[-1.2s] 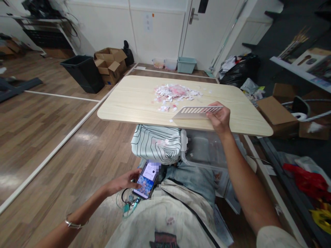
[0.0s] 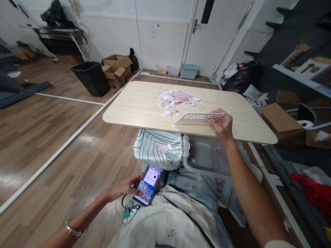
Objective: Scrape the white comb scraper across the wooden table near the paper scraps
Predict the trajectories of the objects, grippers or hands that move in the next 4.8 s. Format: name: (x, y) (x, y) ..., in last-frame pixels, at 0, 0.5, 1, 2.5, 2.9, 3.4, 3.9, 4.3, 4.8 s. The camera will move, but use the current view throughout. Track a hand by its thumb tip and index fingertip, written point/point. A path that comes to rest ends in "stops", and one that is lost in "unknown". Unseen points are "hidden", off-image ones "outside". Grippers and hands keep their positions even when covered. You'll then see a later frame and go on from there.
left hand: (142, 195)/(148, 184) (144, 197)/(149, 182) (152, 186)/(152, 179) (149, 186)/(149, 183) (145, 181)/(144, 183) (142, 190)/(145, 179) (136, 203)/(145, 180) (136, 202)/(146, 180) (138, 198)/(146, 181)

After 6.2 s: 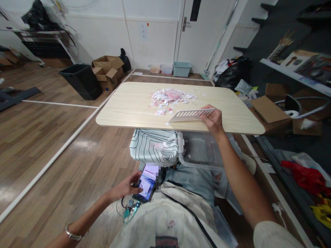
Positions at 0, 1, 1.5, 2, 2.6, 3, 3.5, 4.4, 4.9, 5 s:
left hand: (143, 191)/(144, 180) (138, 175)/(138, 175) (144, 182)/(144, 180) (139, 179)/(144, 176) (138, 179)/(144, 181) (141, 177)/(146, 182) (141, 181)/(143, 183) (142, 174)/(142, 182) (138, 189)/(145, 180) (133, 198)/(144, 179)

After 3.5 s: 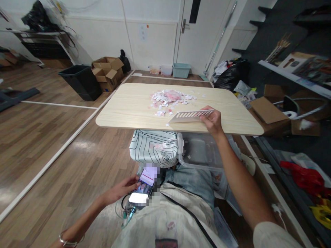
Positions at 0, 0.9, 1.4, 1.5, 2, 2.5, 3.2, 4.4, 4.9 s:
left hand: (141, 182)/(143, 184) (142, 175)/(142, 183) (137, 190)/(145, 181) (133, 199)/(144, 180) (133, 195)/(142, 180) (141, 189)/(144, 182) (142, 188)/(146, 180) (139, 193)/(145, 180) (139, 192)/(145, 180)

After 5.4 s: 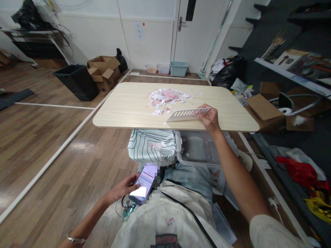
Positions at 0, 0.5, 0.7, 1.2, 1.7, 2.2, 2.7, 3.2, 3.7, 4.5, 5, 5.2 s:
white comb scraper: (188, 114) (188, 115) (188, 115) (188, 115) (188, 115) (188, 115) (188, 115) (188, 115) (193, 115) (197, 115) (212, 110) (204, 114)
small white paper scrap: (165, 123) (165, 123) (165, 123) (165, 123) (165, 123) (165, 123) (165, 123) (165, 123) (170, 125) (175, 124) (181, 125) (181, 125)
right hand: (195, 115)/(196, 112) (194, 114)/(197, 113) (194, 114)/(197, 113) (194, 114)/(197, 112) (194, 114)/(197, 113) (194, 114)/(197, 112) (194, 114)/(196, 113) (195, 115)/(196, 113) (200, 114)/(202, 112) (205, 114)/(207, 111) (218, 108)/(223, 107) (211, 112)/(214, 109)

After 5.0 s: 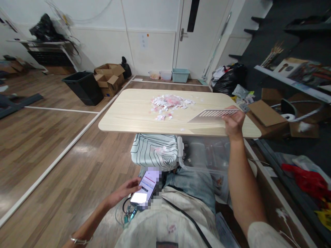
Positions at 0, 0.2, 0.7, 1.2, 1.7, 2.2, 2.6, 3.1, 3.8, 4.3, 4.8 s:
white comb scraper: (213, 116) (205, 119) (212, 123) (205, 123) (206, 121) (203, 120) stops
small white paper scrap: (182, 130) (182, 130) (182, 130) (183, 138) hidden hidden hidden hidden hidden hidden hidden
left hand: (142, 186)/(145, 185) (142, 189)/(145, 185) (141, 192)/(144, 185) (139, 195)/(145, 185) (140, 187)/(144, 185) (132, 200)/(143, 184) (131, 201)/(142, 183) (135, 193)/(143, 185) (141, 192)/(144, 186) (144, 193)/(147, 184) (140, 187)/(144, 187)
right hand: (219, 114)/(224, 113) (212, 118)/(215, 115) (218, 118)/(222, 118) (211, 119)/(215, 118) (212, 116)/(216, 115) (209, 116)/(214, 115) stops

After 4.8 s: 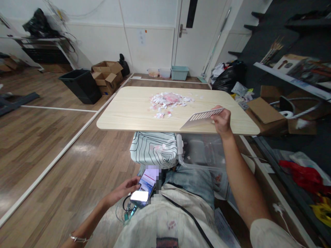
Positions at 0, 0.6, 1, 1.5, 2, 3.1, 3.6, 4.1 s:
left hand: (140, 185)/(144, 185) (142, 178)/(143, 185) (142, 176)/(144, 182) (143, 179)/(148, 177) (145, 192)/(153, 174) (132, 119)/(130, 124) (139, 120)/(140, 116) (141, 115)/(138, 110)

